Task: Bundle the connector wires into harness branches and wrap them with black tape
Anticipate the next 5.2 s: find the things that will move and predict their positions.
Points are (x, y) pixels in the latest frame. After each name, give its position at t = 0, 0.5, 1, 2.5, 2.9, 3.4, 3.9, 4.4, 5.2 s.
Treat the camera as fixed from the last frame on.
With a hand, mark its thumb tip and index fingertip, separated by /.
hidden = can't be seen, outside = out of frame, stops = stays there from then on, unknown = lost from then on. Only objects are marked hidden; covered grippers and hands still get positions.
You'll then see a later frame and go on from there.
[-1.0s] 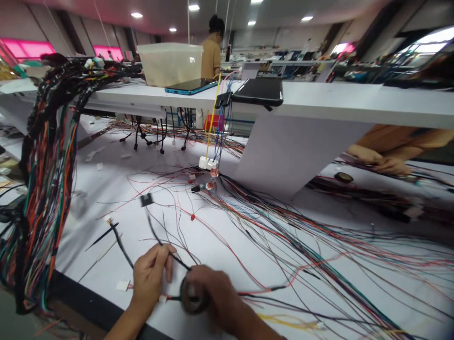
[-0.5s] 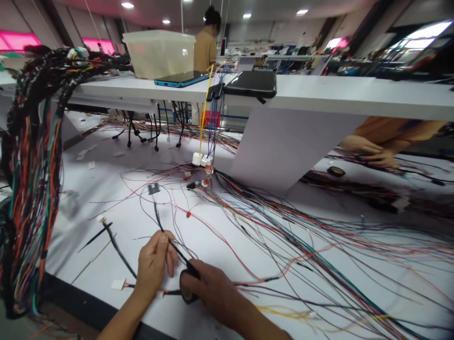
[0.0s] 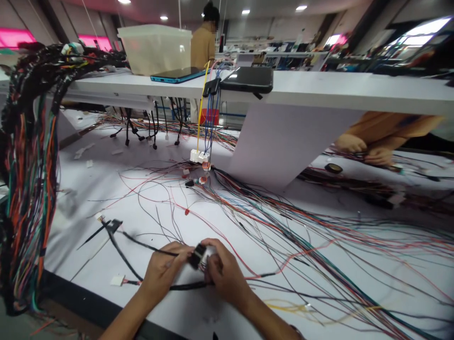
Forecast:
black tape roll: (198, 256) (194, 274) (197, 272) hidden (250, 245) stops
black taped harness branch: (156, 249) (163, 239) (164, 243) (137, 270) (144, 275) (137, 290) (149, 293) (104, 246) (104, 246)
thin red wire: (226, 238) (226, 238) (226, 238) (226, 238) (226, 238) (226, 238) (226, 238) (206, 226) (208, 219)
left hand: (187, 255)/(198, 255) (186, 243)/(188, 271) (190, 253)/(202, 253) (179, 261)/(190, 271) (125, 256)/(135, 256) (128, 278)/(127, 272) (166, 297)/(173, 280) (157, 232)/(162, 238) (155, 214)/(149, 224)
right hand: (206, 257)/(200, 244) (203, 276)/(190, 260) (208, 258)/(202, 244) (235, 244)/(229, 234) (199, 275)/(197, 283) (190, 294)/(191, 289) (202, 257)/(201, 251) (208, 234)/(209, 229) (217, 228)/(215, 229)

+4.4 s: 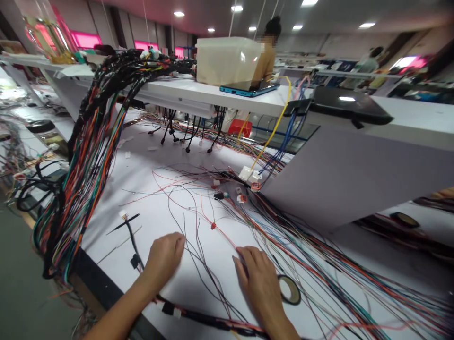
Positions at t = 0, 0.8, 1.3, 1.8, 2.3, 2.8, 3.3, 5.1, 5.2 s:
green and orange wire bundle with white connector: hidden hidden hidden (244, 212) (247, 202) (260, 192) (256, 237) (182, 286) (177, 302)
thin red wire: (233, 246) (240, 240) (213, 250) (227, 255) (252, 273) (250, 272) (284, 299) hidden hidden
left hand: (183, 239)/(186, 246) (182, 219)/(176, 228) (201, 214)/(198, 225) (200, 222)/(191, 236) (240, 239)/(236, 249) (232, 231)/(230, 245) (244, 234)/(238, 239) (154, 267)/(156, 271) (149, 275)/(152, 279)
right hand: (236, 257)/(237, 251) (252, 256)/(247, 255) (230, 267)/(224, 264) (260, 210)/(255, 215) (252, 202)/(250, 204) (277, 193)/(274, 204) (300, 268)/(292, 269) (230, 270)/(225, 279) (209, 266)/(208, 277)

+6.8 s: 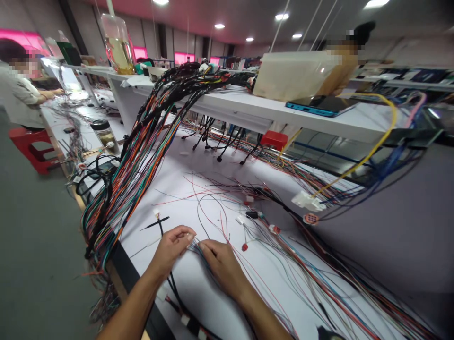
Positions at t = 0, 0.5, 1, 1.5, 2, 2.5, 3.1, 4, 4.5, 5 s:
green and orange wire bundle with white connector: (199, 247) (196, 248) (197, 247) (197, 248) (193, 262) (196, 297) (200, 313) (193, 248) stops
left hand: (194, 234)/(195, 235) (192, 232)/(196, 232) (195, 235)/(198, 235) (197, 239)/(200, 238) (179, 240)/(183, 239) (174, 260)/(180, 260) (190, 268)/(194, 274) (187, 232)/(188, 229) (188, 231)/(193, 229) (190, 232)/(194, 231)
right hand: (201, 242)/(204, 257) (201, 255)/(206, 265) (200, 255)/(200, 264) (196, 252)/(195, 263) (205, 282)/(200, 290) (218, 303)/(227, 313) (226, 278)/(225, 293) (198, 236)/(194, 247) (197, 250)/(197, 258) (194, 252)/(195, 260)

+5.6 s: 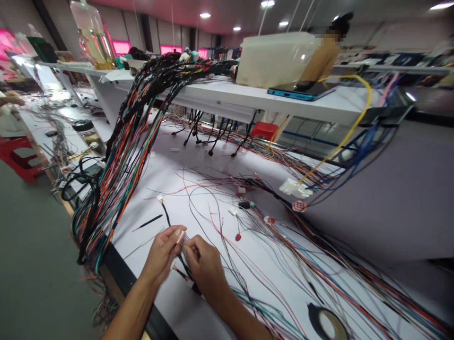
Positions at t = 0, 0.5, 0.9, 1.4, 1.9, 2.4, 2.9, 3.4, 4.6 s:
green and orange wire bundle with white connector: (184, 245) (207, 267) (215, 277) (182, 249) (182, 249) (182, 243) (182, 241) (181, 242) (245, 296)
left hand: (183, 230)/(187, 228) (177, 230)/(182, 230) (181, 230)/(185, 230) (181, 227)/(184, 221) (181, 226)/(186, 224) (182, 227)/(187, 226) (186, 231)/(189, 229) (184, 230)/(187, 229) (171, 230)/(171, 225)
right hand: (188, 245)/(187, 254) (212, 261)/(207, 251) (240, 236)/(236, 246) (197, 232)/(192, 237) (191, 230)/(193, 239) (189, 245)/(191, 253) (184, 243)/(186, 254) (185, 245)/(185, 256) (228, 314)/(222, 314)

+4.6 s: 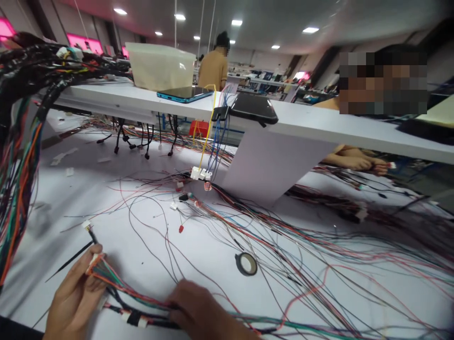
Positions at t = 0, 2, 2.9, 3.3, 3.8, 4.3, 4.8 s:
green and orange wire bundle with white connector: (131, 291) hidden (172, 292) stops
thin white wire: hidden hidden hidden (255, 233) (228, 227) (235, 223) (250, 231)
right hand: (171, 306)/(168, 310) (273, 226)/(270, 220) (293, 255)/(279, 259) (300, 239)/(290, 242) (239, 236)/(240, 241) (250, 233)/(247, 239) (264, 229)/(258, 237)

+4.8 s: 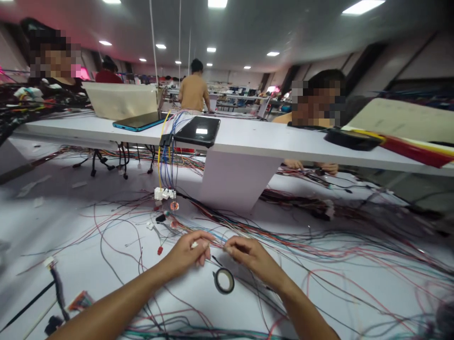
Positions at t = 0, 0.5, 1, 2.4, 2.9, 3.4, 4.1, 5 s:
thin white wire: (218, 246) (197, 256) (180, 269) (186, 295) (162, 287) (182, 271) (239, 279) (359, 288)
left hand: (209, 244)/(214, 240) (162, 252)/(163, 251) (145, 243)/(149, 241) unknown
right hand: (228, 242)/(226, 251) (236, 245)/(233, 254) (233, 296)/(229, 294) (310, 293)/(300, 285) (262, 302)/(260, 307) (264, 295)/(271, 307) (259, 299)/(244, 296) unknown

